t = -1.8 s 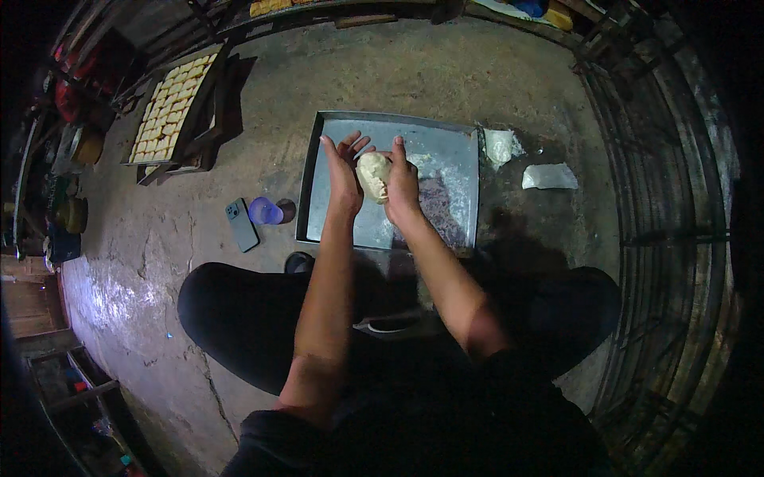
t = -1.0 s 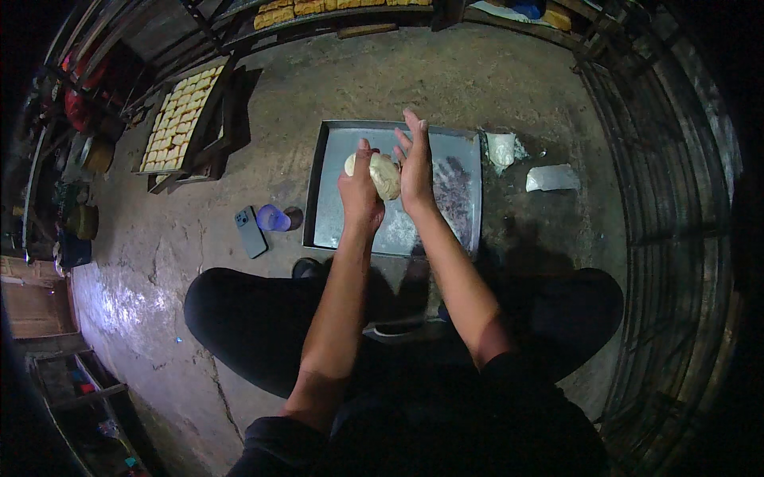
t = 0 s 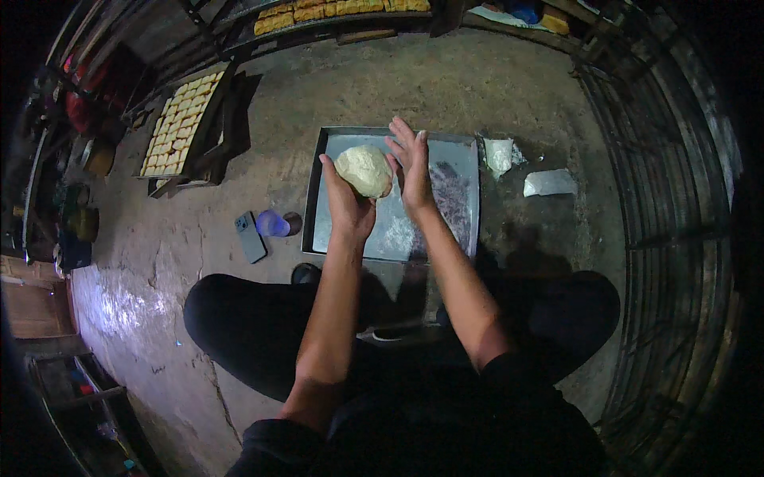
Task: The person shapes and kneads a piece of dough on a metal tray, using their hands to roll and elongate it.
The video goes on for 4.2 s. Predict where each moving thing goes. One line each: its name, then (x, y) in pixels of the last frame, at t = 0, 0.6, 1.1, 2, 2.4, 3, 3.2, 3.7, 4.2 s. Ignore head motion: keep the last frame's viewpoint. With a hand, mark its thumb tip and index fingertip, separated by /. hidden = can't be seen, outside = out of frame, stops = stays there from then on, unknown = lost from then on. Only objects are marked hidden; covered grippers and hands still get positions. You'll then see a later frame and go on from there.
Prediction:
pale lump of dough: (363, 171) (397, 173) (373, 176) (327, 183) (327, 177) (354, 173) (345, 178) (346, 176) (365, 168)
left hand: (322, 157)/(364, 151) (339, 156)/(353, 136) (346, 151)/(385, 147) (290, 147)/(320, 141) (281, 145)/(321, 124) (304, 142)/(347, 123) (298, 149)/(344, 128) (293, 147)/(339, 122) (331, 138)/(339, 117)
right hand: (425, 132)/(395, 121) (442, 120)/(401, 142) (365, 143)/(388, 111) (327, 205)/(331, 186) (336, 197)/(325, 158) (402, 154)/(343, 150) (347, 182)/(331, 170) (374, 166)/(339, 148) (437, 133)/(398, 107)

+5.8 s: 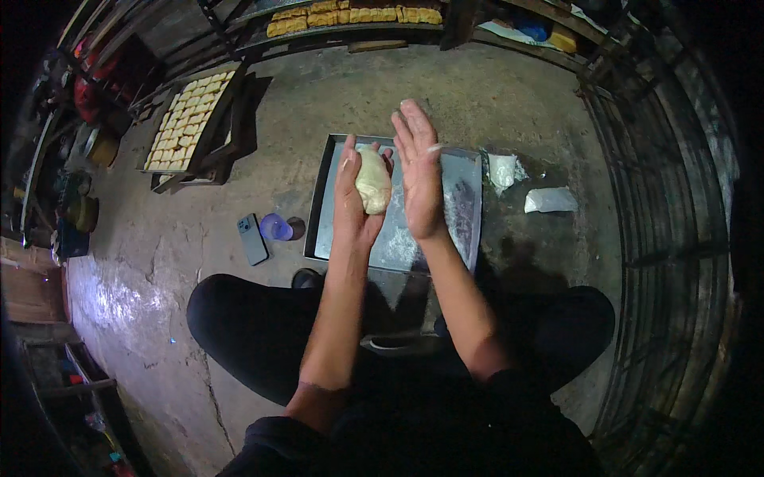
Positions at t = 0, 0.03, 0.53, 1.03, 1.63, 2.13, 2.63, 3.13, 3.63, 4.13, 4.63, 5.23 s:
pale lump of dough: (372, 181) (372, 181) (403, 168) (422, 175) (433, 174) (422, 178) (397, 168) (367, 185) (399, 177) (404, 186) (370, 194) (362, 209)
left hand: (358, 153)/(361, 137) (357, 153)/(360, 137) (314, 152)/(347, 133) (405, 164)/(405, 145) (425, 171)/(418, 156) (404, 164)/(389, 151) (396, 165)/(376, 139) (338, 156)/(355, 145) (335, 168)/(363, 129) (370, 170)/(408, 165) (346, 169)/(371, 187) (302, 160)/(368, 124)
right hand: (441, 151)/(411, 108) (427, 156)/(406, 113) (438, 133)/(400, 129) (484, 136)/(448, 127) (489, 128)/(458, 141) (457, 123)/(445, 148) (445, 139)/(430, 109) (455, 148)/(385, 115) (424, 145)/(404, 141) (420, 147)/(419, 168) (373, 166)/(391, 189) (383, 171)/(381, 129)

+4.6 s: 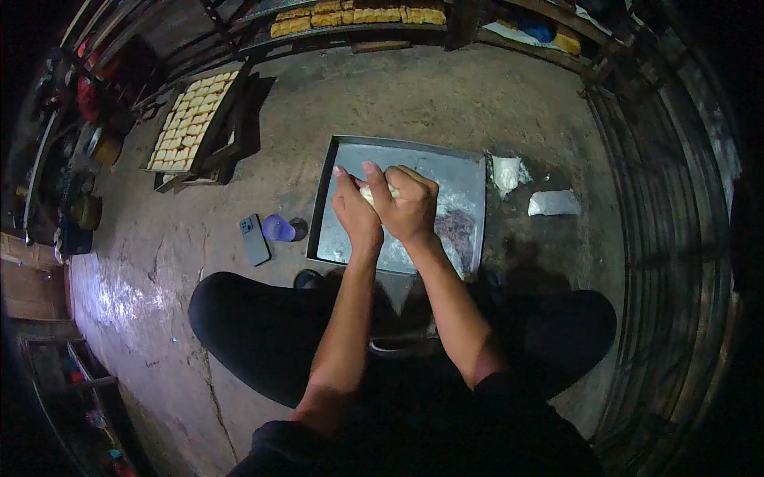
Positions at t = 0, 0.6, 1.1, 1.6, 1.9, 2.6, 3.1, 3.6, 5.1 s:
pale lump of dough: (370, 194) (360, 210) (352, 206) (408, 176) (402, 182) (390, 196) (361, 191) (363, 200) (362, 213)
left hand: (346, 169)/(372, 187) (299, 160)/(368, 123) (312, 167)/(343, 187) (362, 159)/(380, 162) (356, 166)/(367, 196) (350, 170)/(380, 187) (331, 166)/(355, 172) (319, 164)/(355, 178) (334, 165)/(359, 191)
right hand: (372, 166)/(391, 189) (382, 171)/(381, 128) (379, 175)/(369, 152) (431, 146)/(413, 173) (376, 178)/(384, 196) (405, 165)/(409, 182) (392, 165)/(379, 154) (400, 148)/(382, 148) (363, 189)/(370, 202)

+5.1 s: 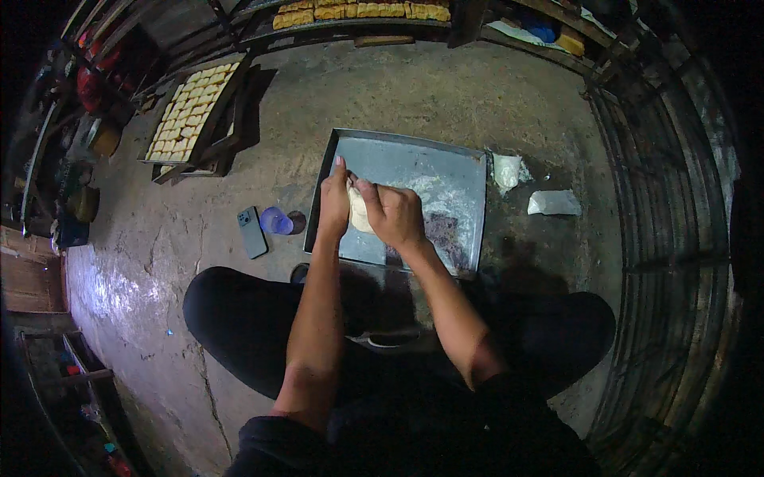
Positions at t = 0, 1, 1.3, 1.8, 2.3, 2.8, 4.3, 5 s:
pale lump of dough: (358, 209) (401, 203) (412, 205) (369, 171) (359, 197) (352, 217) (373, 205) (423, 174)
left hand: (331, 160)/(355, 186) (370, 155)/(427, 172) (379, 151)/(410, 181) (313, 163)/(354, 155) (373, 159)/(380, 187) (321, 171)/(344, 193) (338, 155)/(361, 183) (392, 168)/(395, 160)
right hand: (360, 184)/(367, 197) (451, 152)/(459, 109) (442, 128)/(433, 115) (416, 158)/(378, 152) (392, 165)/(392, 188) (353, 189)/(363, 205) (398, 148)/(393, 137) (453, 145)/(423, 167)

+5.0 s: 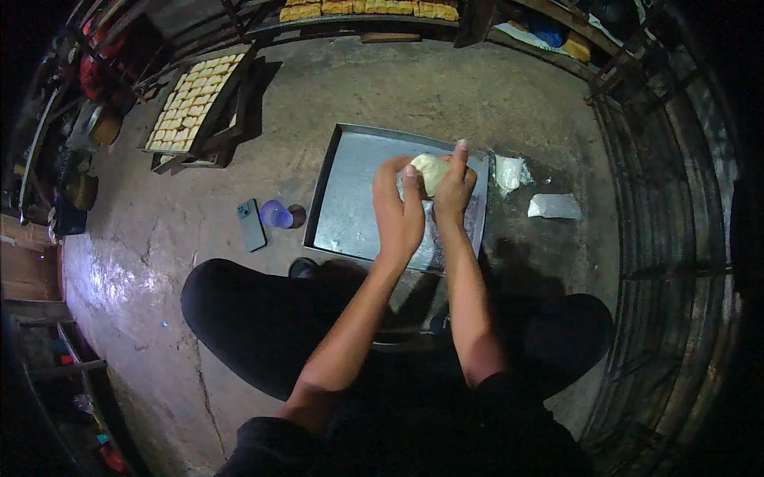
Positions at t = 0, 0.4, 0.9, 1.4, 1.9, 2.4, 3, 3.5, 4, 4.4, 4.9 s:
pale lump of dough: (430, 173) (377, 209) (358, 212) (386, 194) (395, 202) (363, 207) (417, 172) (370, 204) (352, 211) (365, 192) (403, 200)
left hand: (399, 166)/(403, 158) (356, 168)/(370, 193) (328, 173)/(349, 194) (332, 143)/(365, 173) (335, 159)/(404, 136) (311, 153)/(348, 184) (387, 156)/(401, 160) (348, 159)/(365, 188) (323, 167)/(344, 185) (326, 147)/(347, 171) (368, 146)/(387, 157)
right hand: (460, 146)/(429, 166) (380, 176)/(384, 196) (360, 190)/(375, 208) (432, 140)/(405, 124) (442, 142)/(435, 112) (423, 149)/(390, 138) (441, 147)/(419, 165) (378, 172)/(385, 190) (354, 194)/(369, 206) (380, 170)/(381, 176) (436, 146)/(409, 167)

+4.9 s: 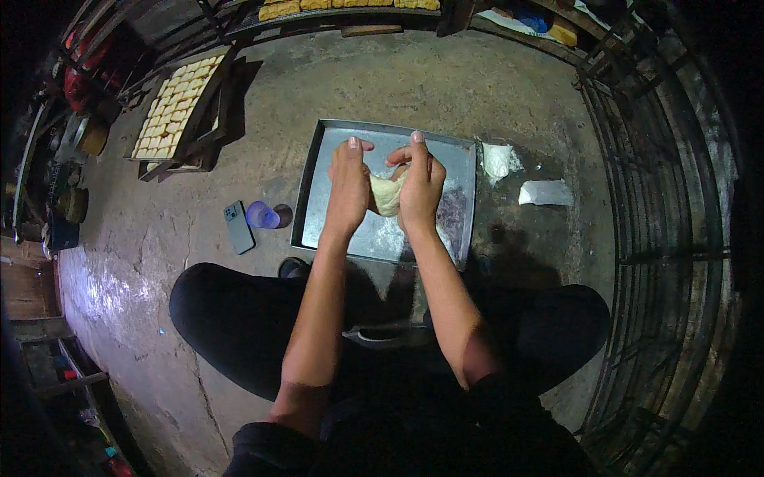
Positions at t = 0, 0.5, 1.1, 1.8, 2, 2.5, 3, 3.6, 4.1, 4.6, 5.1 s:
pale lump of dough: (386, 194) (392, 198) (334, 192) (365, 203) (375, 207) (353, 199) (375, 200) (377, 211) (367, 206) (372, 193) (382, 195)
left hand: (346, 141)/(367, 151) (354, 147)/(409, 156) (285, 162)/(312, 181) (366, 158)/(372, 186) (357, 160)/(363, 191) (331, 143)/(338, 175) (346, 150)/(364, 187) (358, 165)/(368, 196) (337, 164)/(360, 191) (315, 150)/(349, 174) (340, 148)/(397, 156)
right hand: (417, 137)/(390, 159) (441, 133)/(421, 121) (362, 158)/(351, 153) (383, 159)/(382, 184) (381, 161)/(381, 187) (362, 174)/(367, 189) (380, 159)/(384, 185) (375, 168)/(383, 190) (368, 164)/(376, 187) (412, 141)/(393, 143) (421, 145)/(424, 110)

